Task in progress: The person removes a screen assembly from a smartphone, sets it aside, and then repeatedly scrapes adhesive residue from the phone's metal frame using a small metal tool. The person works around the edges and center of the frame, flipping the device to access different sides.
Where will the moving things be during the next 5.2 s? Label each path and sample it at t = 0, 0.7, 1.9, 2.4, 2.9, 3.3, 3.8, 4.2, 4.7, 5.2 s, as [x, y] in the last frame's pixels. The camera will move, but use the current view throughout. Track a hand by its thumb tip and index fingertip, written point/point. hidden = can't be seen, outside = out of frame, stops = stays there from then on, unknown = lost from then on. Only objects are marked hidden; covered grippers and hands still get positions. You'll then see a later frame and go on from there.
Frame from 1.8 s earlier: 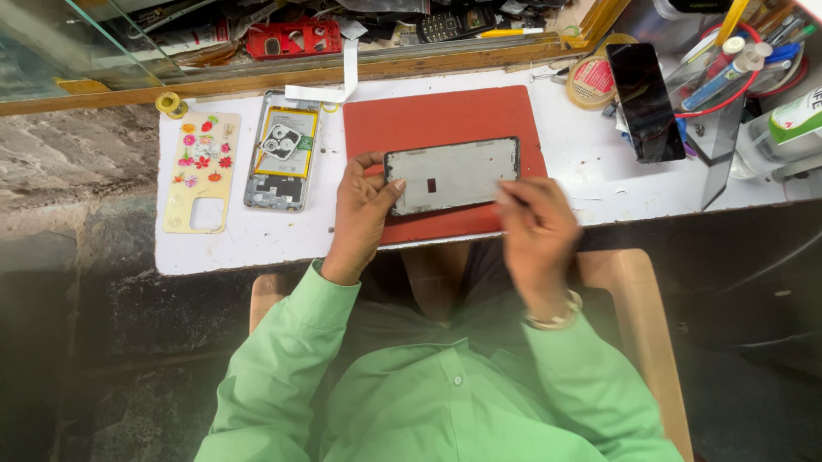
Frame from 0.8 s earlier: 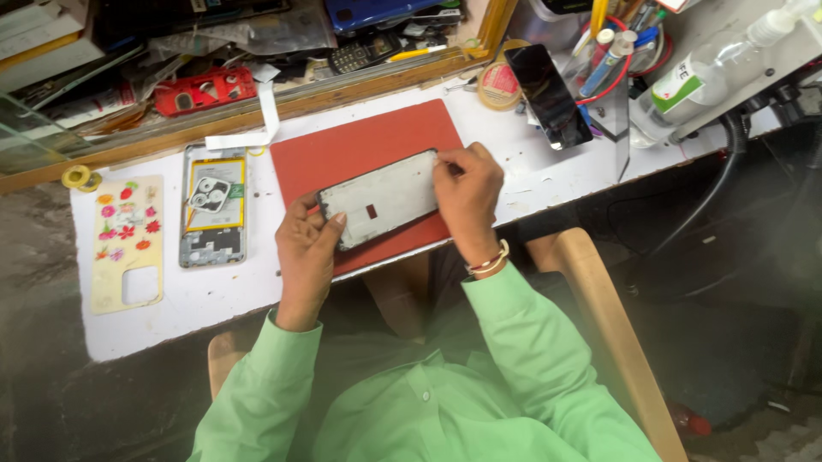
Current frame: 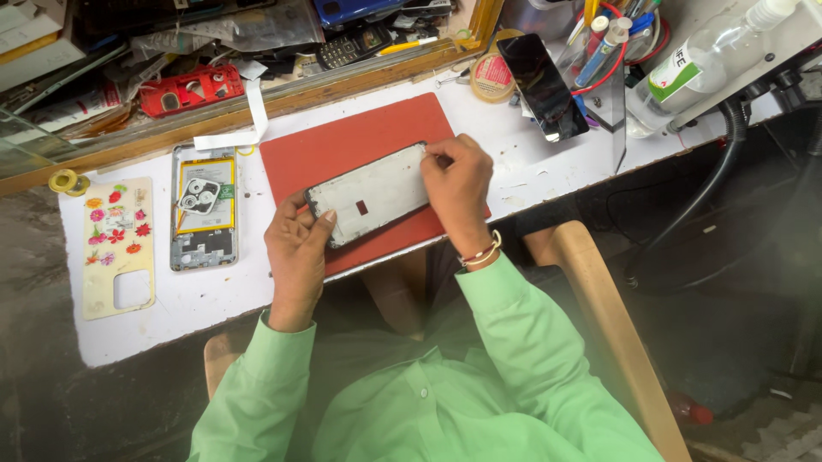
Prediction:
grey metal phone frame: [372, 195] [371, 194] [375, 191] [375, 191] [376, 189] [378, 191] [370, 175] [381, 142] stops
small thin metal scraping tool: hidden hidden hidden hidden hidden hidden [403, 187] [402, 167] [353, 108] [319, 129]
black smartphone screen: [542, 87] [542, 87] [542, 87] [571, 60] [542, 70] [543, 100] stops
grey precision screwdriver: hidden hidden hidden hidden [517, 118] [484, 130] [492, 135] stops
left hand: [331, 213]/[319, 190] [329, 213]/[316, 187] [328, 210]/[316, 186] [330, 210]/[319, 186] [330, 210]/[319, 185] [333, 210]/[319, 184] [320, 167]/[316, 149] [314, 107]/[358, 85] [286, 78]/[368, 75] [296, 90]/[361, 86]
right hand: [427, 153]/[426, 151] [421, 164]/[423, 160] [504, 153]/[504, 148] [544, 115]/[542, 117] [518, 123]/[518, 121] [485, 129]/[489, 122] [410, 195]/[409, 183] [406, 177]/[405, 165] [362, 118]/[362, 105] [334, 131]/[335, 127]

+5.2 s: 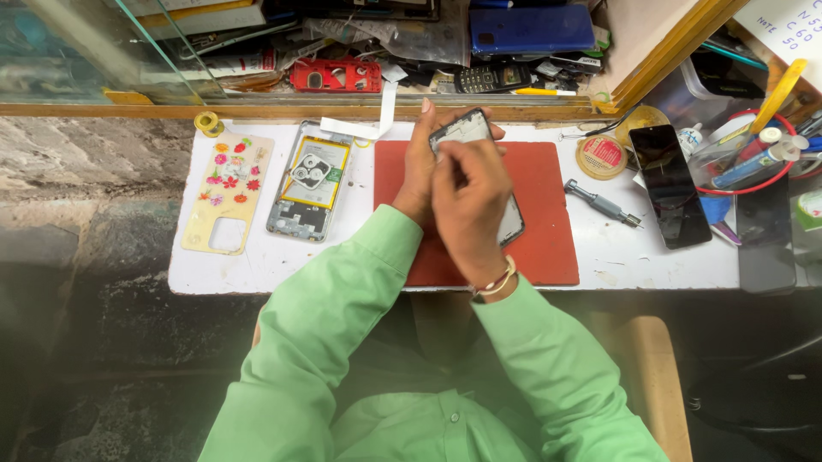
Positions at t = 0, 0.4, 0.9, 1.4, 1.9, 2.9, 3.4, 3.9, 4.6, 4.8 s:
small thin metal scraping tool: [438, 145] [437, 148] [482, 122] [482, 119] [452, 135] [489, 118] [485, 117] [449, 140] [522, 149] [525, 164]
left hand: [423, 102]/[483, 116] [430, 107]/[485, 115] [430, 106]/[481, 108] [432, 107]/[481, 110] [432, 107]/[485, 109] [436, 112]/[480, 109] [431, 113]/[477, 109] [434, 112]/[484, 109] [416, 104]/[484, 107] [437, 111]/[482, 101]
right hand: [451, 152]/[453, 148] [453, 144]/[456, 139] [486, 129]/[488, 125] [485, 128]/[486, 121] [459, 144]/[460, 136] [491, 124]/[492, 117] [481, 126]/[481, 121] [461, 138]/[462, 134] [521, 154]/[525, 155] [526, 166]/[528, 165]

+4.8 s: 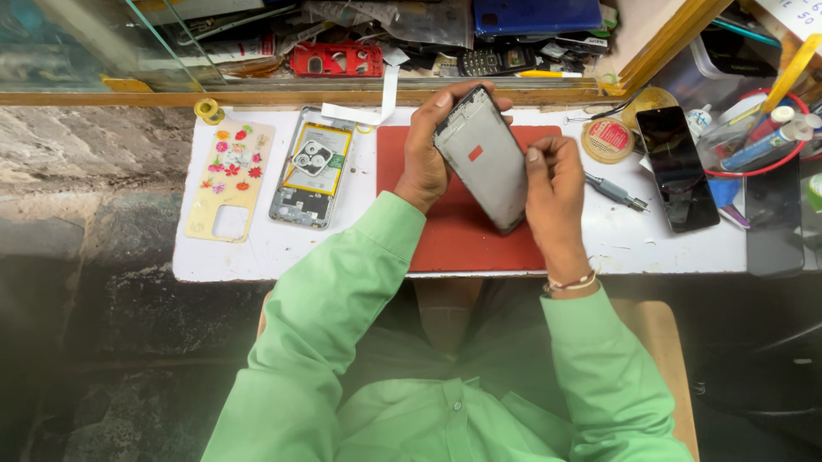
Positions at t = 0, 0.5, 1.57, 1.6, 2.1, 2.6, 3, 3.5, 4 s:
grey metal phone frame: [485, 159] [487, 188] stops
small thin metal scraping tool: [529, 149] [509, 146] [432, 170] stops
left hand: [439, 95]/[485, 84] [438, 187]/[441, 163] [436, 197]/[444, 166] [436, 197]/[445, 167] [436, 184]/[447, 170] [436, 194]/[444, 167] [436, 196]/[444, 167] [434, 196]/[443, 165] [436, 188]/[444, 166]
right hand: [530, 151]/[532, 149] [512, 150]/[519, 149] [437, 174]/[441, 169] [437, 174]/[441, 168] [433, 176]/[434, 171] stops

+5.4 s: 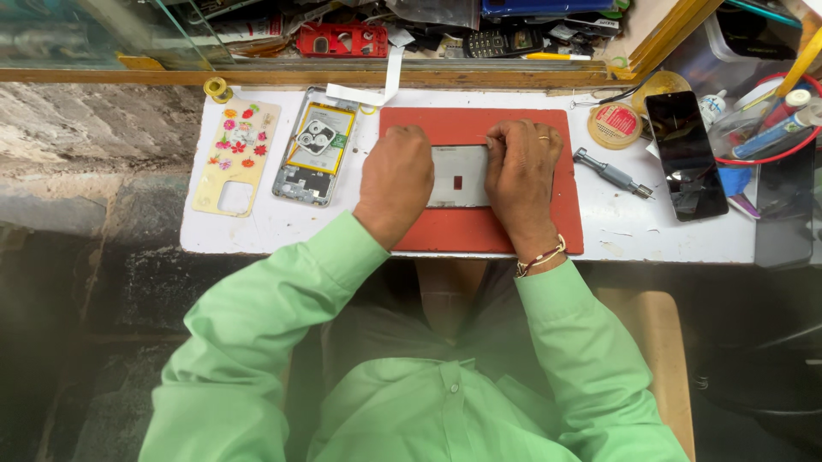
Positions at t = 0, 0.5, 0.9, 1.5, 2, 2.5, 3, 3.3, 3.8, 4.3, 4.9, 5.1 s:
small thin metal scraping tool: [487, 137] [486, 136] [484, 135] [484, 136] [484, 136] [435, 170] [427, 165] [428, 165] [434, 162] [501, 150] [543, 153] [543, 153]
left hand: [422, 155]/[417, 150] [409, 162]/[413, 151] [401, 159]/[408, 152] [224, 301]/[238, 324] [429, 173]/[424, 150] [431, 181]/[433, 154] stops
right hand: [489, 136]/[495, 135] [487, 138]/[492, 134] [486, 137]/[491, 134] [487, 138]/[491, 134] [486, 139]/[492, 137] [439, 173]/[445, 173] [433, 169]/[437, 168] [434, 169]/[438, 167] [437, 166]/[442, 165] [509, 149]/[511, 148] [548, 156]/[551, 155] [549, 154]/[550, 156]

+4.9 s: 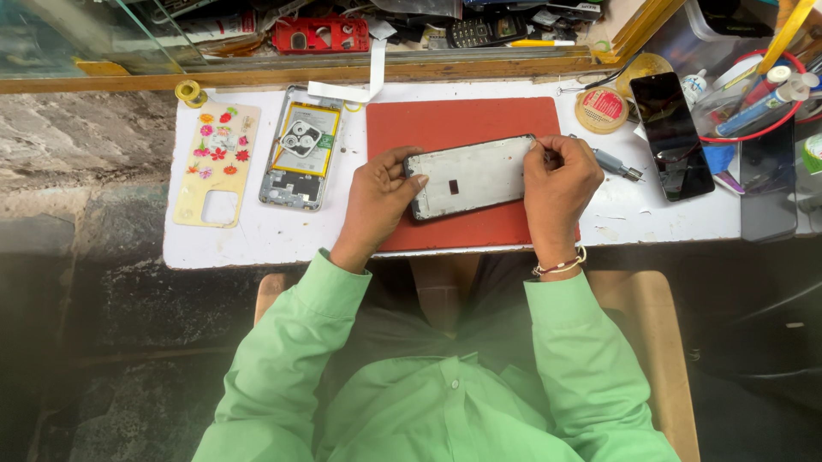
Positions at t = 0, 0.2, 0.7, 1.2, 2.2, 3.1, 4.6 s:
grey metal phone frame: [473, 177] [473, 177] [472, 177] [468, 178] [467, 179] [464, 180] [480, 157]
small thin metal scraping tool: [532, 141] [532, 141] [535, 138] [531, 140] [529, 144] [525, 143] [506, 109]
left hand: [423, 179]/[423, 150] [424, 181]/[424, 150] [428, 176]/[418, 147] [454, 154]/[454, 152] [456, 153]/[460, 147] [466, 147]/[467, 145] [415, 68]/[488, 70]
right hand: [537, 144]/[540, 144] [538, 143]/[539, 144] [539, 139]/[545, 142] [534, 143]/[539, 146] [531, 145]/[536, 151] [529, 146]/[535, 149] [509, 111]/[514, 109]

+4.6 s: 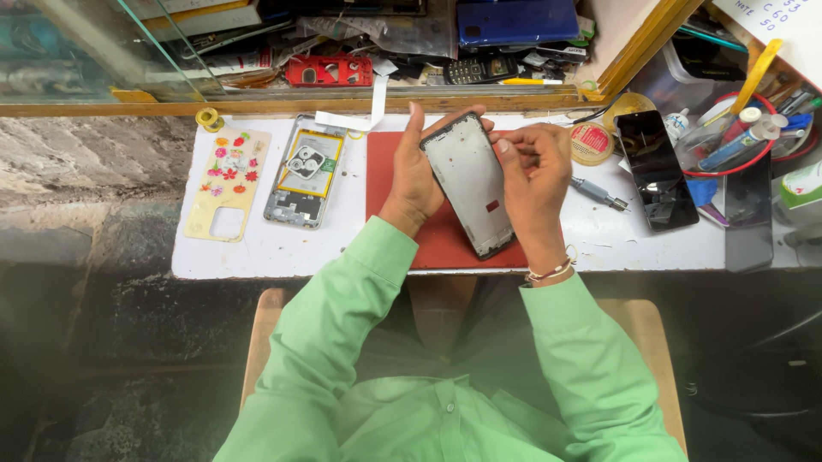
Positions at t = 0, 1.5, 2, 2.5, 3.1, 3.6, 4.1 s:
small thin metal scraping tool: [497, 140] [467, 123] [465, 124] [468, 125] [469, 125] [473, 129] [445, 147]
left hand: [413, 101]/[481, 104] [422, 122]/[466, 115] [423, 123]/[465, 114] [425, 126]/[464, 115] [425, 129]/[462, 117] [424, 128]/[455, 107] [437, 164]/[439, 137]
right hand: [500, 142]/[505, 140] [466, 130]/[469, 126] [469, 129]/[470, 128] [467, 126]/[473, 130] [470, 126]/[474, 131] [475, 134]/[478, 127] [449, 152]/[454, 149]

